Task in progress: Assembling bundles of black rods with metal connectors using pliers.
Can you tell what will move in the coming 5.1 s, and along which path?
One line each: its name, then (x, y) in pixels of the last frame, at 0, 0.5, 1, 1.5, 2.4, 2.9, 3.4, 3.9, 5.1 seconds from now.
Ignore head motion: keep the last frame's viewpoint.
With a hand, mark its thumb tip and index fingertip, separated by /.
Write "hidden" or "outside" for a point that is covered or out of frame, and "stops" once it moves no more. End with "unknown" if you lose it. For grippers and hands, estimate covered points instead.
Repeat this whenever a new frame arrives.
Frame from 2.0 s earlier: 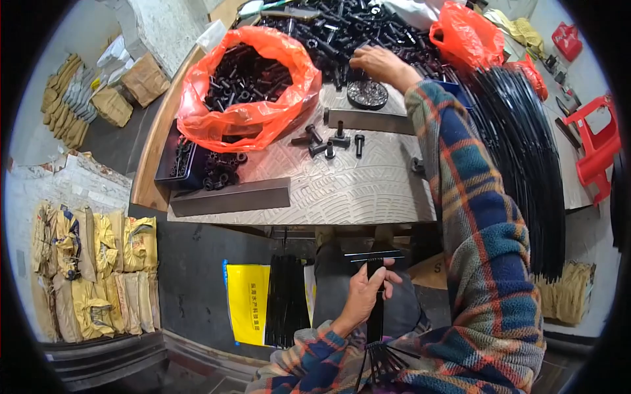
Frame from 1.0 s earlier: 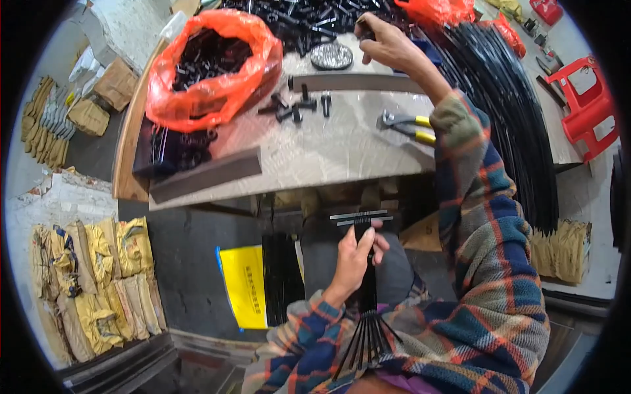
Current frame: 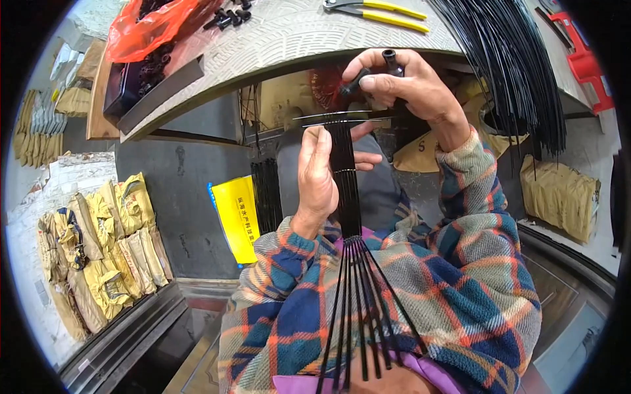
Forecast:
bundle of black rods threaded with wire: (351, 227) (361, 222) (365, 221) (369, 220) (365, 221) (355, 220) (356, 223) (361, 220) (358, 225)
short black plastic connector: (355, 84) (347, 110) (344, 119) (348, 119) (345, 129) (321, 120) (319, 121) (309, 127) (302, 138)
long black plastic tube connector: (393, 67) (378, 83) (365, 88) (360, 89) (352, 93) (394, 137) (387, 141) (370, 153) (354, 153)
left hand: (318, 128)/(336, 129) (351, 153)/(348, 142) unknown
right hand: (362, 85)/(348, 75) (345, 97)/(333, 93) (336, 108)/(337, 107) (331, 104)/(344, 105) (318, 118)/(346, 112) (418, 96)/(381, 100) (351, 149)/(350, 118) (332, 164)/(327, 153) (324, 164)/(320, 160)

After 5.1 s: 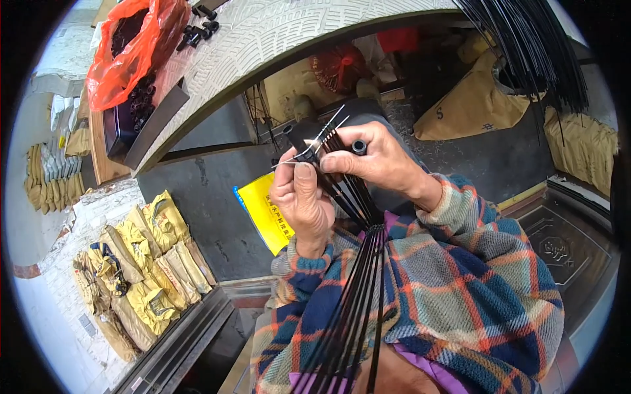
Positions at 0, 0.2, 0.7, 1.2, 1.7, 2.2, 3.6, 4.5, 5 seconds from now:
bundle of black rods threaded with wire: (374, 227) (369, 230) (358, 239) (360, 236) (356, 238) (354, 239) (355, 213) (311, 198) (253, 205)
short black plastic connector: (299, 143) (313, 130) (339, 136) (342, 134) hidden hidden hidden hidden hidden
long black plastic tube connector: (358, 149) (391, 136) (314, 93) (317, 94) (317, 97) (314, 101) (273, 131) (279, 125) (219, 178)
left hand: (308, 167)/(309, 144) (319, 151)/(310, 124) (332, 155)/(327, 132) (337, 146)/(331, 120) (339, 147)/(329, 120) (336, 147)/(328, 119) (290, 165)/(298, 137) (318, 172)/(268, 143) (236, 194)/(228, 180)
right hand: (326, 168)/(322, 164) (372, 84)/(364, 100) (304, 110)/(283, 84) (318, 105)/(286, 75) (324, 112)/(285, 70) (320, 116)/(278, 76) (315, 156)/(305, 151) (308, 160)/(304, 155) (266, 194)/(262, 182)

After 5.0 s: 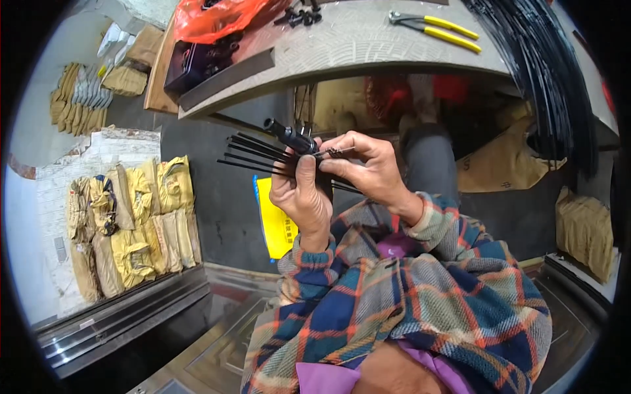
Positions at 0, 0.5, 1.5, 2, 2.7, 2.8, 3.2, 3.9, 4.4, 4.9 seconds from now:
bundle of black rods threaded with wire: (311, 172) (312, 175) (316, 179) (330, 176) (335, 175) (334, 179) (345, 188) (315, 184) (323, 200) (341, 199)
long black plastic tube connector: (290, 137) (287, 136) (292, 146) (306, 148) (319, 150) (324, 154) (343, 159) (317, 166) (326, 182) (344, 184)
left hand: (302, 156)/(297, 143) (309, 161)/(305, 142) (308, 160)/(311, 149) (320, 162)/(317, 148) (329, 166)/(330, 154) (335, 168)/(335, 156) (352, 176)/(330, 149) (318, 180)/(327, 165) (329, 197)/(340, 177) (371, 185)/(354, 170)
right hand: (325, 168)/(325, 156) (321, 162)/(323, 151) (333, 169)/(333, 164) (338, 174)/(342, 166) (348, 171)/(348, 167) (350, 172)/(348, 168) (355, 179)/(367, 169) (332, 189)/(337, 177) (340, 192)/(346, 163) (360, 192)/(355, 164)

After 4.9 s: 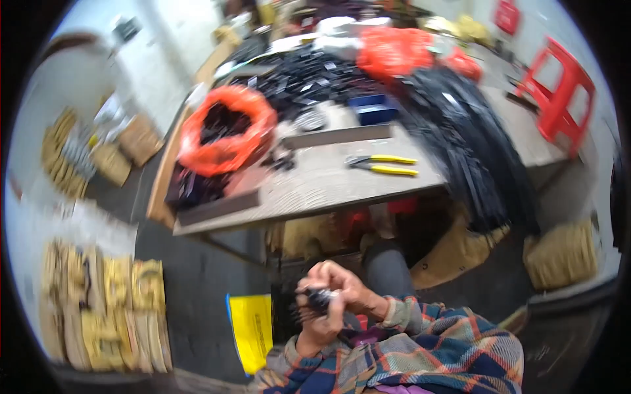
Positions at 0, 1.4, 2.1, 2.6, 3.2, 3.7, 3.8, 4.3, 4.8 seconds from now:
bundle of black rods threaded with wire: (317, 308) (296, 304) (307, 286) (307, 291) (296, 294) (308, 290) (315, 294) (310, 308) (313, 295)
long black plastic tube connector: (318, 297) (283, 293) (290, 273) (294, 279) (308, 284) (318, 284) (325, 290) (321, 304) (322, 290)
yellow-handled pliers: (382, 164) (382, 164) (382, 164) (383, 159) (373, 249) (380, 271) (395, 263) (362, 255) (384, 258)
left hand: (338, 296)/(326, 287) (312, 289)/(303, 289) (316, 275)/(310, 276) (320, 277)/(312, 276) (329, 286)/(319, 283) (337, 287)/(325, 283) (340, 288)/(328, 286) (346, 294)/(333, 291) (342, 290)/(334, 283)
right hand: (331, 302)/(326, 283) outside (365, 183)/(375, 165) (380, 169)/(391, 163) (367, 242)/(345, 236) (374, 262)/(366, 253) (363, 289)/(363, 272) (346, 295)/(347, 284) (382, 250)/(368, 237)

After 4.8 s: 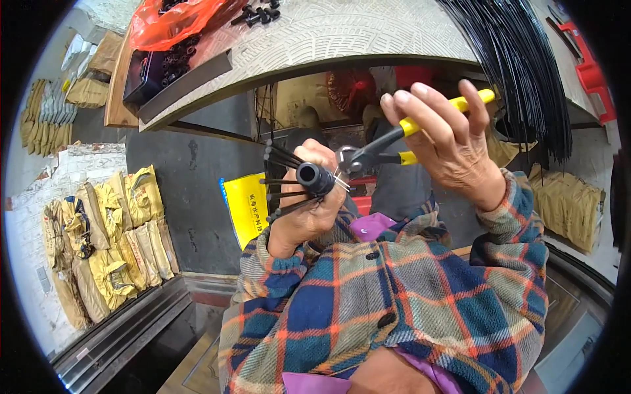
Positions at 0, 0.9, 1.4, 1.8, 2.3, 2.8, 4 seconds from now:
bundle of black rods threaded with wire: (301, 185) (329, 210) (324, 225) (328, 219) (321, 212) (296, 205) (280, 202)
long black plastic tube connector: (314, 177) (352, 200) (342, 212) (346, 202) (338, 196) (290, 194) (259, 197)
yellow-handled pliers: (406, 138) (419, 201) (414, 214) (412, 205) (399, 182) (380, 148) (363, 151)
left hand: (343, 178)/(330, 168) (365, 216)/(360, 154) (370, 240)/(374, 187) (372, 233)/(379, 184) (379, 230)/(368, 176) (347, 198)/(304, 135) (313, 187)/(279, 139)
right hand: (402, 126)/(386, 103) (447, 215)/(428, 196) (436, 229)/(419, 201) (439, 221)/(424, 185) (433, 186)/(421, 171) (368, 188)/(361, 183) (373, 154)/(356, 130)

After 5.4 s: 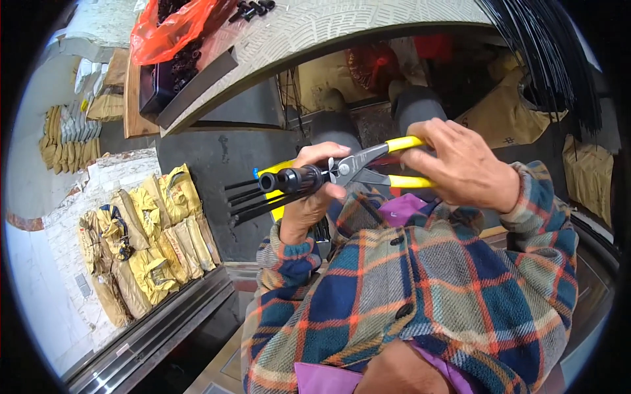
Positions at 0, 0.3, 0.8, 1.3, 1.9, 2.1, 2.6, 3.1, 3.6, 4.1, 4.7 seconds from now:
bundle of black rods threaded with wire: (296, 192) (298, 187) (293, 183) (298, 179) (280, 164) (281, 168) (280, 172) (307, 170) (287, 153) (286, 156) (284, 180)
long black plastic tube connector: (292, 180) (289, 173) (284, 167) (312, 151) (274, 133) (275, 141) (275, 145) (292, 155) (280, 142) (278, 144) (266, 163)
yellow-handled pliers: (385, 164) (378, 146) (369, 144) (403, 167) (372, 148) (370, 147) (360, 157) outside outside outside outside
left hand: (345, 204)/(340, 152) (340, 183)/(327, 142) (333, 177)/(320, 138) (283, 179)/(348, 141) (263, 158)/(321, 127) (265, 168)/(313, 136) (266, 170)/(312, 131) (278, 166)/(317, 136) (269, 151)/(302, 127) (267, 152)/(301, 129) (259, 177)/(294, 143)
right hand: (424, 180)/(405, 151) (423, 147)/(410, 133) (410, 144)/(395, 125) (435, 198)/(441, 187) (400, 170)/(390, 153) (400, 167)/(380, 138) (374, 167)/(360, 134) outside outside outside outside

